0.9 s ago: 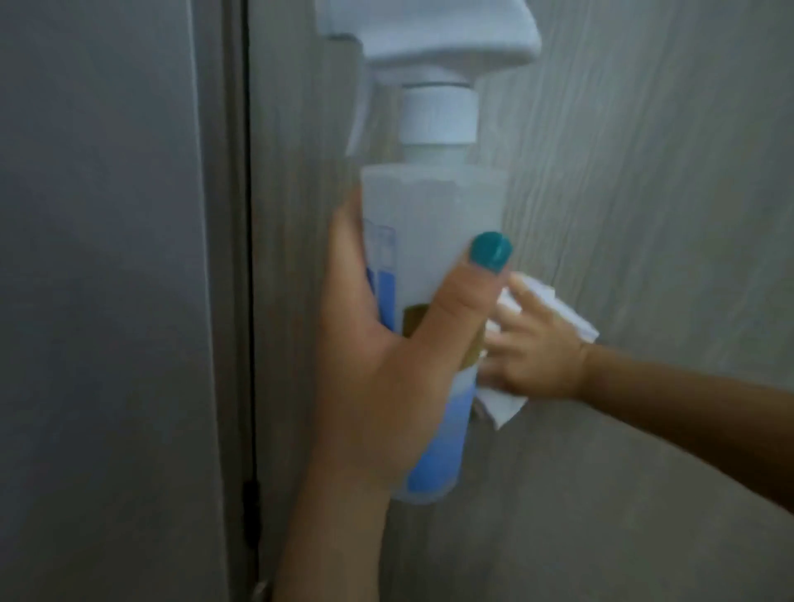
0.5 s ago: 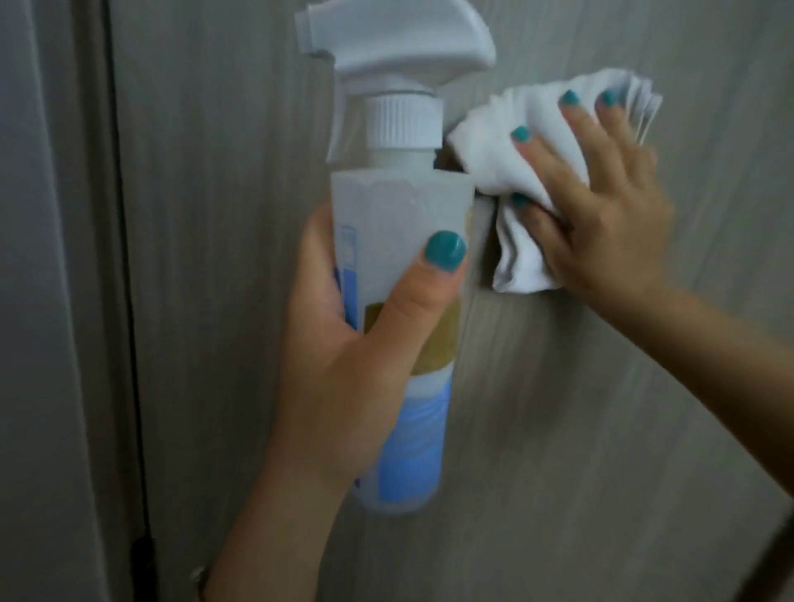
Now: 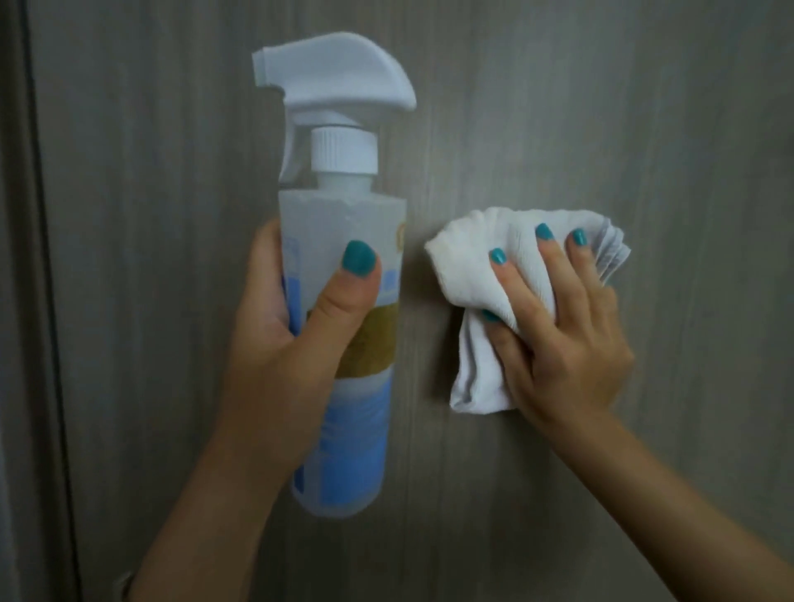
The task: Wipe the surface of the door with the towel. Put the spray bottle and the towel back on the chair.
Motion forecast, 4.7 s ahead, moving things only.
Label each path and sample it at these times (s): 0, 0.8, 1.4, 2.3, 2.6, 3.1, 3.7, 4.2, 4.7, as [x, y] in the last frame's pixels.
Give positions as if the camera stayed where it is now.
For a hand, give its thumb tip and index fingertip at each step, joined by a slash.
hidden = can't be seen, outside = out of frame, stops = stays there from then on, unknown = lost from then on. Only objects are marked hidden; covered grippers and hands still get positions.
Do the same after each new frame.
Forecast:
white spray bottle with blue label: [340, 279] outside hidden hidden hidden hidden hidden hidden hidden
white folded towel: [521, 298] outside outside outside hidden hidden hidden hidden hidden
left hand: [362, 271]/[356, 219] outside unknown
right hand: [495, 303]/[509, 252] outside outside outside unknown

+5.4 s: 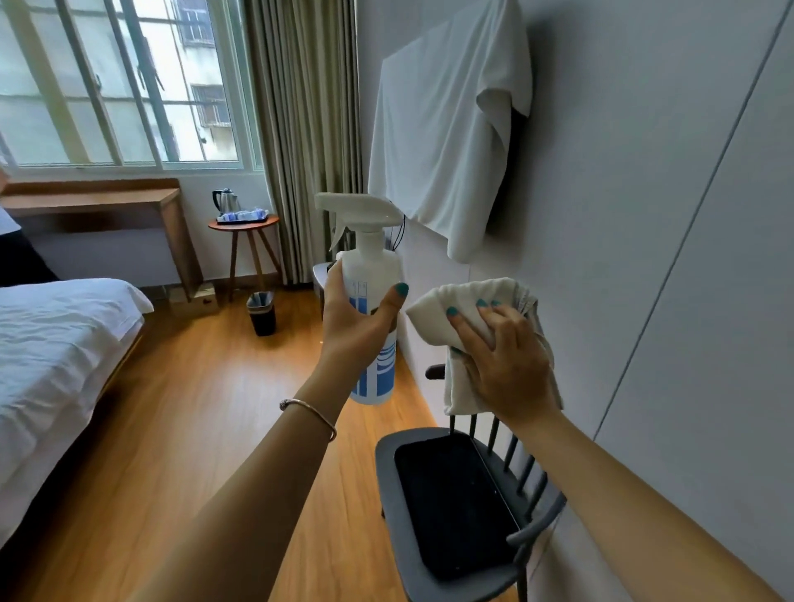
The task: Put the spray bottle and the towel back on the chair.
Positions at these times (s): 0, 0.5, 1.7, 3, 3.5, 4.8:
white spray bottle with blue label: [371, 298] [403, 293] [462, 400] [469, 423] stops
white folded towel: [481, 341] [456, 350] [461, 469] [438, 473] [461, 469] [472, 513]
left hand: [400, 287]/[364, 259] [416, 293]/[403, 279] [462, 411]/[468, 393] [467, 433]/[472, 414] [468, 459]/[468, 459] [470, 497]/[478, 477]
right hand: [458, 335]/[460, 305] [445, 345]/[447, 325] [463, 465]/[468, 460] [434, 480]/[449, 459] [458, 460]/[473, 463] [483, 529]/[506, 536]

